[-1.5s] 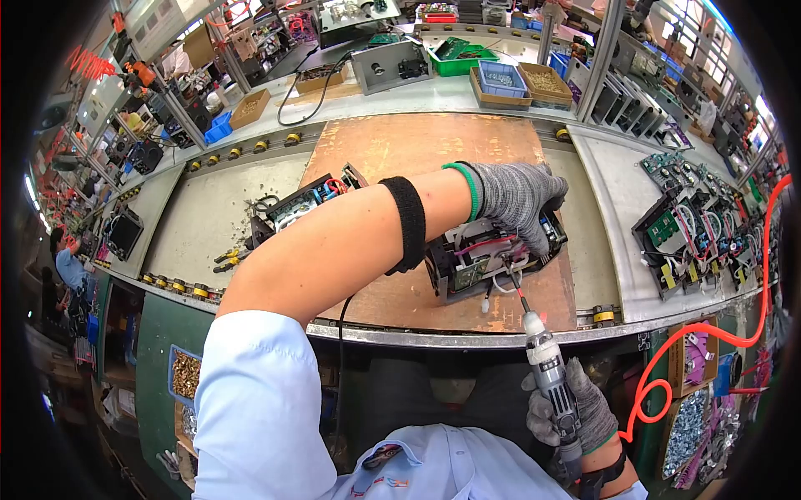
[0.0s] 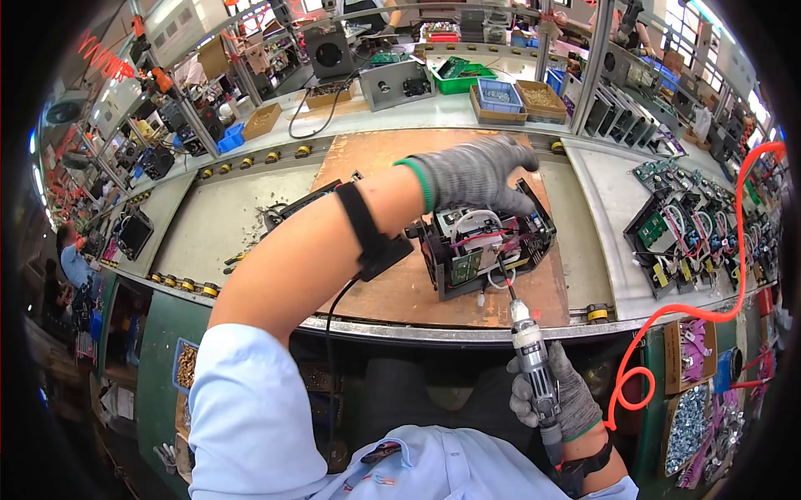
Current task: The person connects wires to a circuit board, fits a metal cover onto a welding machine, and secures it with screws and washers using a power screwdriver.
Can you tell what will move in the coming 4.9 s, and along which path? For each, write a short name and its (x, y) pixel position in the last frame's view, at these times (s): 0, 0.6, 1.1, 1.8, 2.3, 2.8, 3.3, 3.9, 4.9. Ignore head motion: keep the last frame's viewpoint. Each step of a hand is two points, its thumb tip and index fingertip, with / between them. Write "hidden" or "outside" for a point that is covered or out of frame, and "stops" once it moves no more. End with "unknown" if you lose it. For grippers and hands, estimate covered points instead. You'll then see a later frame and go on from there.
open black welding machine chassis: (486, 245) (486, 258) (483, 239) (474, 225) (490, 245) (508, 216) (356, 159) stops
open black welding machine chassis: (300, 209) (300, 209) (300, 209) (323, 226) (323, 225) (356, 198) (356, 198) (356, 198) (357, 226)
silver pneumatic screwdriver with white nose: (534, 369) (632, 400) (632, 357) hidden hidden hidden hidden hidden hidden
gray pneumatic screwdriver with long bit: hidden hidden hidden hidden hidden (277, 5) (277, 5) outside (324, 137)
left hand: (525, 216)/(523, 172) (449, 282)/(414, 264) (260, 246)/(260, 237) (280, 258)/(263, 249) (279, 201)/(282, 203) (293, 159)/(298, 157) (252, 264)/(260, 265) (256, 254)/(271, 264) (314, 232)/(324, 234)
right hand: (568, 340)/(514, 367) (626, 410)/(630, 386) (645, 343)/(640, 327) (520, 178)/(524, 168) (532, 208)/(529, 211) (530, 229)/(525, 235) (319, 15)/(343, 14) outside (311, 135)/(320, 125)

